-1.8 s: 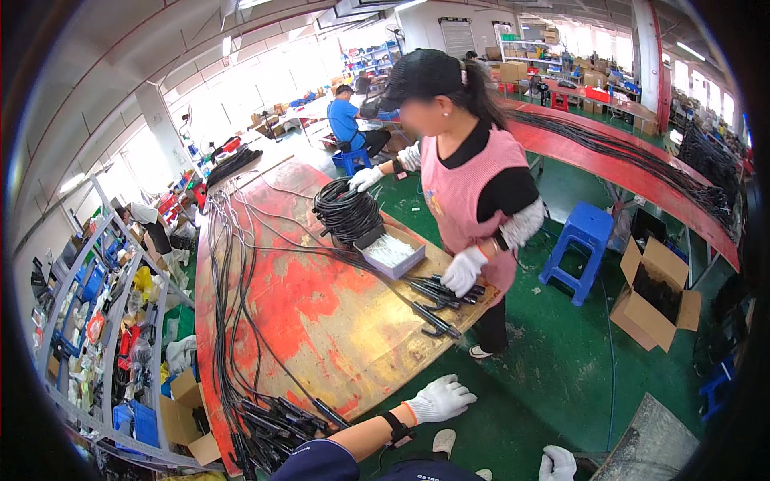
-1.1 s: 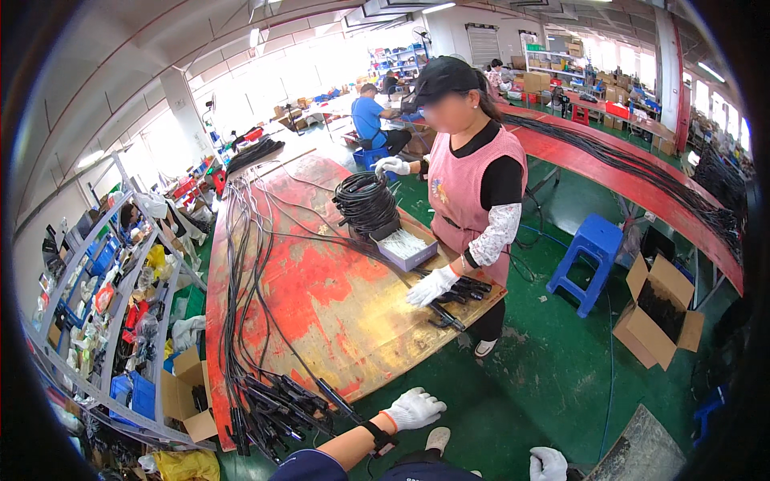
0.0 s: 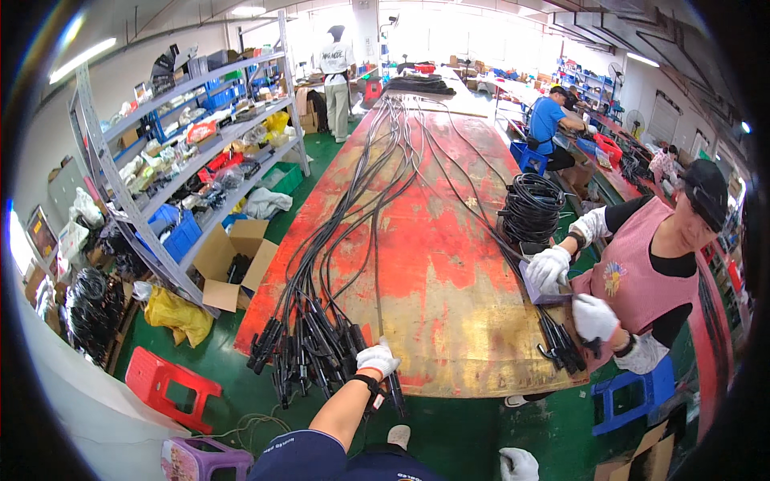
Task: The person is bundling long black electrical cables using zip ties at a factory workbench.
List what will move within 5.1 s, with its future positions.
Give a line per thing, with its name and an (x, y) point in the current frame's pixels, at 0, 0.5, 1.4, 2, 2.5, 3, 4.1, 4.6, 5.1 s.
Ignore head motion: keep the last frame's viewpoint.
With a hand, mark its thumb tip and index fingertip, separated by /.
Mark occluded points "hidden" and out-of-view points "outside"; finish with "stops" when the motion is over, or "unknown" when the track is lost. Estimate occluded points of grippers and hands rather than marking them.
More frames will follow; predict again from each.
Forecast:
long black cable: (378, 283) (394, 262) hidden hidden hidden hidden hidden hidden hidden
left hand: (400, 359)/(384, 345) (404, 340)/(405, 348) outside outside unknown
right hand: (504, 458)/(504, 450) (485, 419)/(484, 402) outside outside (253, 438)/(234, 441) (307, 466)/(280, 470) outside (183, 479)/(169, 467) (237, 376)/(220, 377)

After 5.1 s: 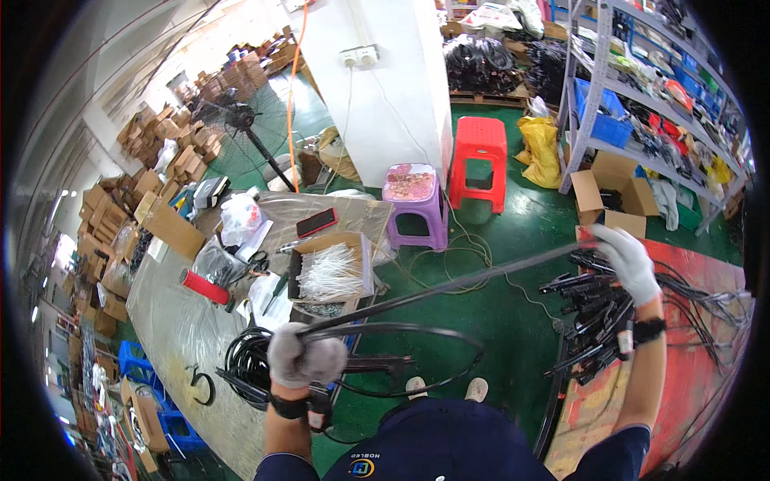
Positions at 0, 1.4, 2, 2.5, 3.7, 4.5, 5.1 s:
long black cable: (391, 308) (396, 291) (493, 296) (398, 343) (350, 371) (308, 368) (302, 371)
left hand: (281, 336)/(308, 365) (248, 287)/(271, 289) (466, 268)/(476, 291) (352, 372)/(358, 360) (363, 383)/(371, 388) (319, 380)/(312, 372) (297, 392)/(306, 395)
right hand: (602, 250)/(594, 231) (656, 316)/(656, 301) (504, 305)/(506, 283) (644, 289)/(641, 278) (375, 373)/(364, 361) (311, 360)/(291, 350) (351, 293)/(356, 282)

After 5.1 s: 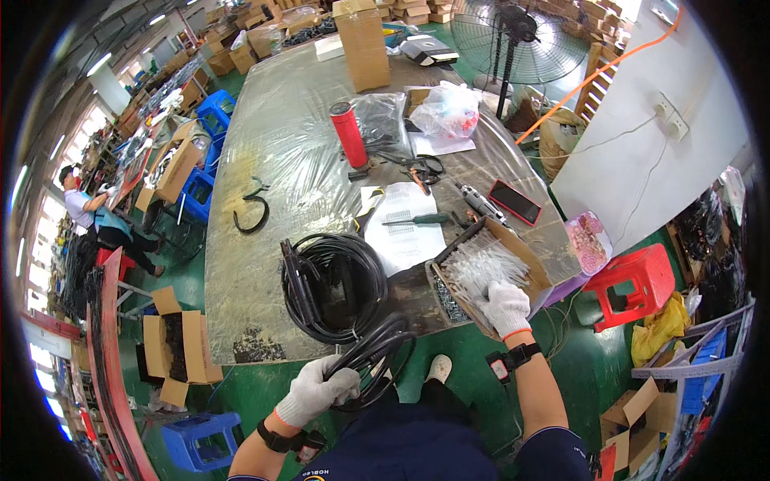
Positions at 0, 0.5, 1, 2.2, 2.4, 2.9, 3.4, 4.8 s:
long black cable: (375, 357) (366, 364) (362, 359) (375, 343) (378, 338) (367, 343) (368, 340) (307, 258)
white zip tie: hidden hidden hidden hidden (366, 318) (381, 322) (387, 319) (248, 287)
left hand: (352, 374)/(355, 380) (347, 386)/(350, 383) (341, 386)/(347, 374) (378, 363)/(367, 315) (381, 358)/(370, 312) (382, 362)/(368, 310) (384, 361)/(376, 311) (282, 305)/(286, 279)
right hand: (476, 301)/(487, 294) (476, 300)/(485, 293) (489, 295)/(494, 287) (410, 352)/(397, 340) (402, 350)/(394, 344) (388, 353)/(393, 328) (389, 345)/(391, 317) (402, 310)/(359, 312)

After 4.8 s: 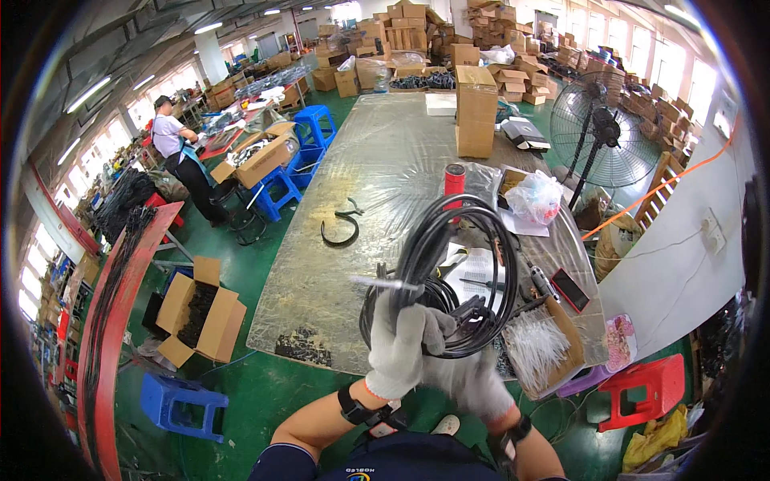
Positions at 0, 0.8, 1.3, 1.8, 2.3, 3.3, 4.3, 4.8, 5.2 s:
long black cable: (457, 274) (411, 310) (403, 313) (418, 319) stops
white zip tie: (383, 283) (392, 363) (381, 369) hidden hidden hidden hidden hidden hidden
left hand: (414, 305)/(418, 287) (390, 347)/(364, 324) (396, 326)/(391, 287) (380, 307)/(380, 278) (481, 408)/(501, 389) outside (587, 395)/(557, 417) (569, 469)/(567, 472) outside
right hand: (485, 342)/(447, 336) (450, 312)/(466, 277) (424, 316)/(444, 282) (436, 366)/(469, 340) outside outside unknown

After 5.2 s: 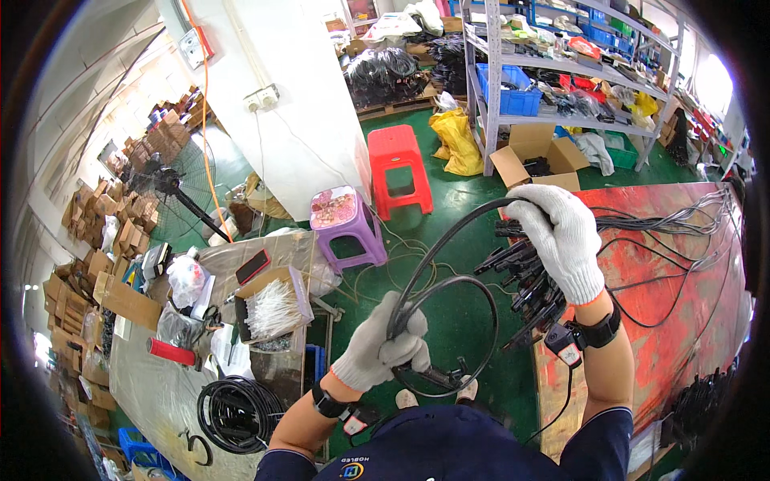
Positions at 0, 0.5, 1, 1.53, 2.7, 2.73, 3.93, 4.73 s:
long black cable: (443, 283) (413, 313) (343, 304) (437, 316) (416, 335) (404, 346) (318, 335) (351, 356)
left hand: (392, 297)/(416, 330) (315, 345)/(336, 379) (306, 291)/(328, 298) (378, 288)/(401, 340) (360, 366)/(364, 369) (343, 382)/(348, 378) (294, 339)/(301, 339) (385, 368)/(392, 376)
right hand: (515, 212)/(515, 196) (531, 242)/(521, 223) (560, 338)/(559, 324) (459, 277)/(450, 258) (547, 260)/(534, 244) (566, 254)/(555, 239) (565, 314)/(568, 299) (396, 352)/(387, 339)

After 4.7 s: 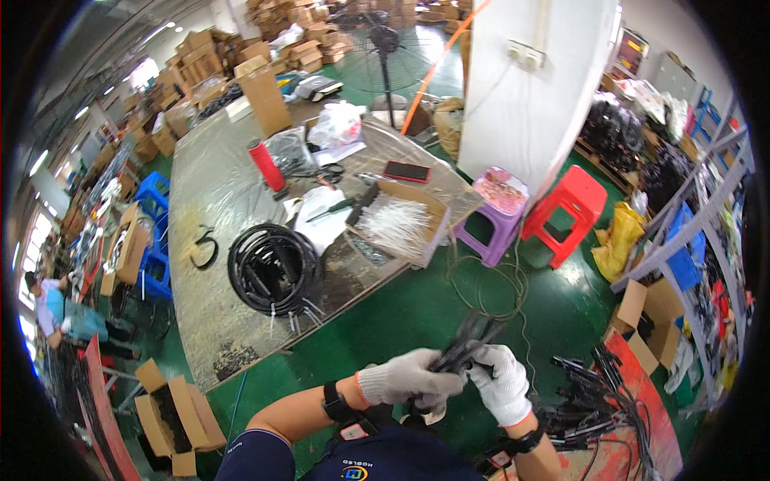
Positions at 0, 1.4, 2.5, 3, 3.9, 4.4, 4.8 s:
long black cable: (457, 355) (322, 322) (321, 272) (315, 285) (304, 307) (319, 299) (311, 298)
white zip tie: hidden hidden (313, 248) (314, 263) (316, 286) (319, 309) (325, 309)
left hand: (461, 384)/(453, 390) (318, 335)/(319, 345) (328, 283)/(319, 268) (326, 290)/(329, 286) (308, 303)/(304, 296) (313, 303)/(302, 301) (313, 301)/(307, 302)
right hand: (467, 370)/(476, 356) (384, 245)/(390, 238) (334, 266)/(307, 252) (330, 287)/(299, 276) (344, 295)/(336, 284) (340, 305)/(336, 308) (345, 310)/(336, 298)

